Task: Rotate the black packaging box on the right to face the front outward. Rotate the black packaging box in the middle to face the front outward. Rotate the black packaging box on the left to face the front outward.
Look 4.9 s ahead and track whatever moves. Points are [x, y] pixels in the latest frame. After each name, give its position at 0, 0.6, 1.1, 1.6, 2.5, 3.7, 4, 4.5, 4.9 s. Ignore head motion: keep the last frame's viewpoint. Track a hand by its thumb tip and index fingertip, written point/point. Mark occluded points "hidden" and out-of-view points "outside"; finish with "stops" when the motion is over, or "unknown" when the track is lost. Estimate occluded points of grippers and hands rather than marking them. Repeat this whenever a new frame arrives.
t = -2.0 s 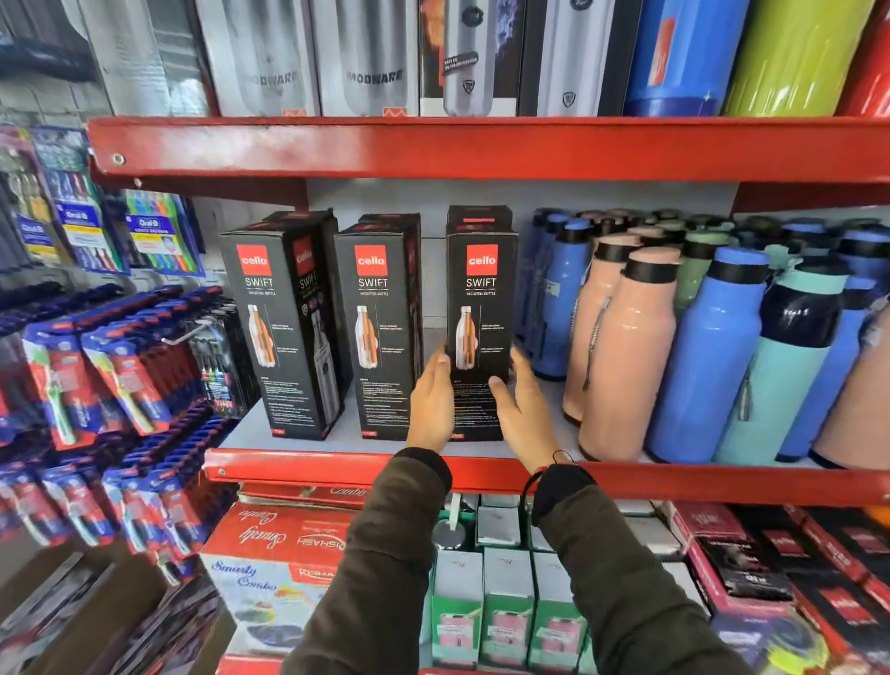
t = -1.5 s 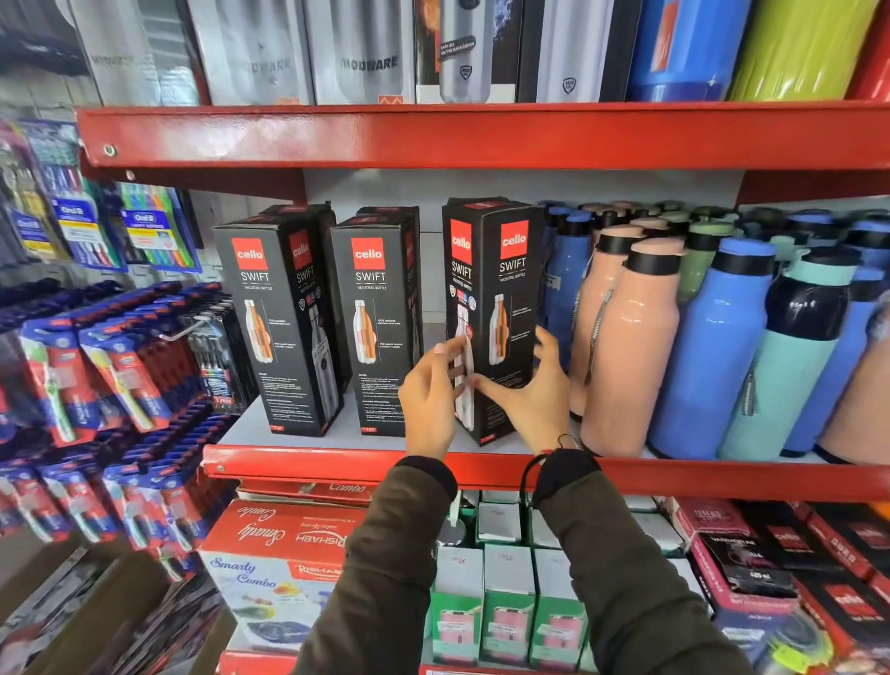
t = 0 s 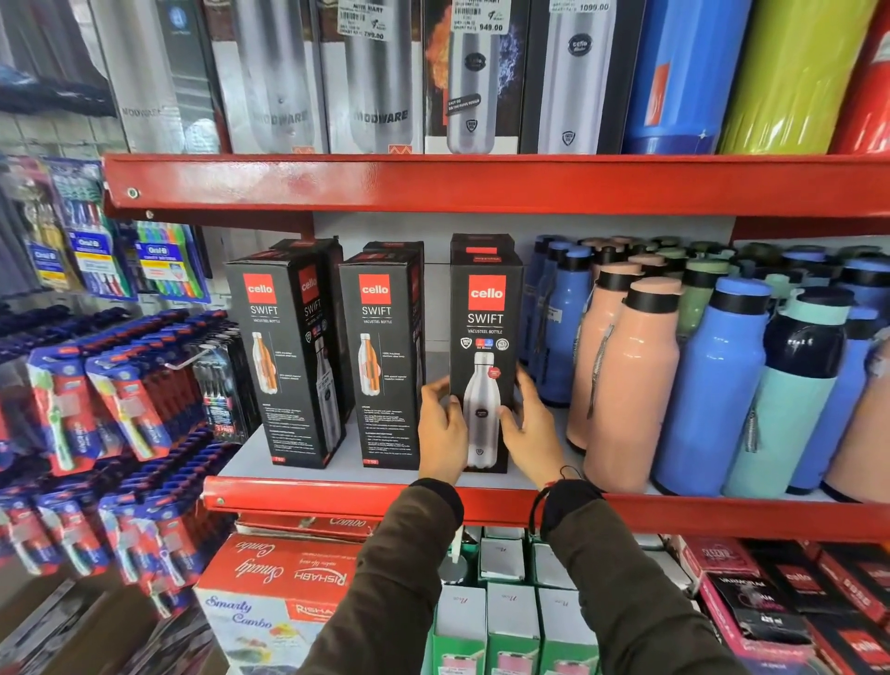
black Cello Swift bottle box: [384, 362] [384, 362] [384, 362] [381, 346] [365, 348] [382, 355] stops
black Cello Swift bottle box: [288, 360] [288, 360] [288, 360] [288, 360] [288, 360] [288, 360] [288, 360] [292, 354] [286, 342]
left hand: [449, 400]/[449, 380] [438, 390]/[423, 358] [349, 383]/[349, 368] [320, 389]/[352, 376] [334, 394]/[343, 381] [339, 407]/[342, 383] [283, 394]/[286, 367] [231, 387]/[256, 372] [197, 383]/[240, 374]
right hand: [503, 412]/[512, 363] [494, 393]/[503, 360] [412, 397]/[424, 372] [350, 408]/[405, 368] [377, 407]/[406, 353] [403, 406]/[408, 385] [350, 396]/[354, 379] [294, 412]/[315, 381] [242, 404]/[300, 365]

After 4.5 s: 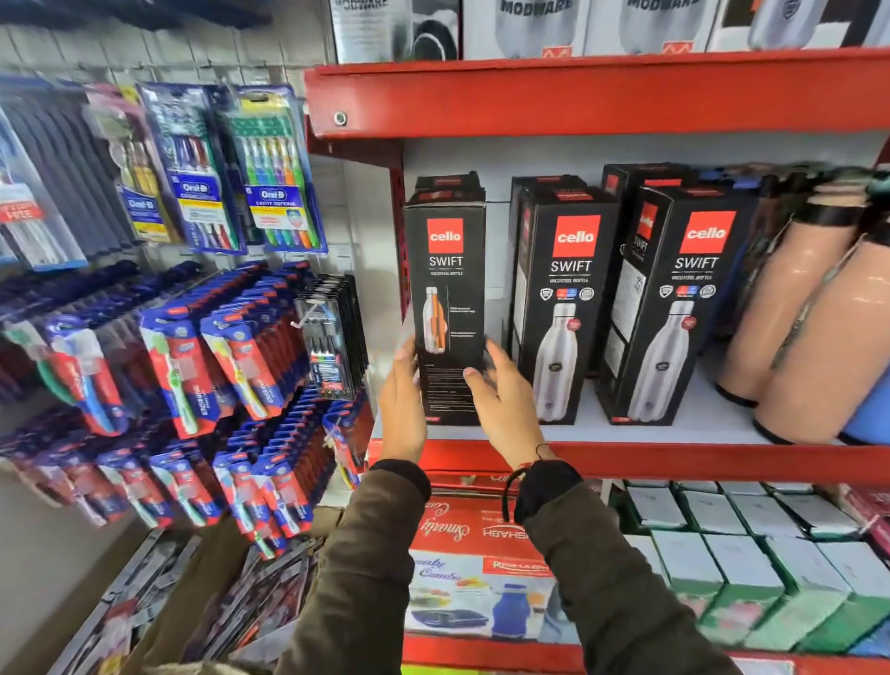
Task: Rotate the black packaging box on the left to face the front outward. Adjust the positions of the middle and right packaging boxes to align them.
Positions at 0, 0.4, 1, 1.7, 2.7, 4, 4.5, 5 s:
left hand: [404, 348]/[422, 331] [379, 345]/[418, 334] [398, 344]/[408, 325] [412, 354]/[411, 329] [415, 377]/[416, 359] [525, 371]/[517, 356] [528, 386]/[520, 369] [593, 406]/[573, 371]
right hand: [468, 372]/[479, 338] [425, 367]/[472, 321] [442, 371]/[475, 308] [465, 359]/[471, 327] [479, 372]/[480, 355] [583, 374]/[581, 363] [592, 387]/[589, 374] [686, 382]/[682, 364]

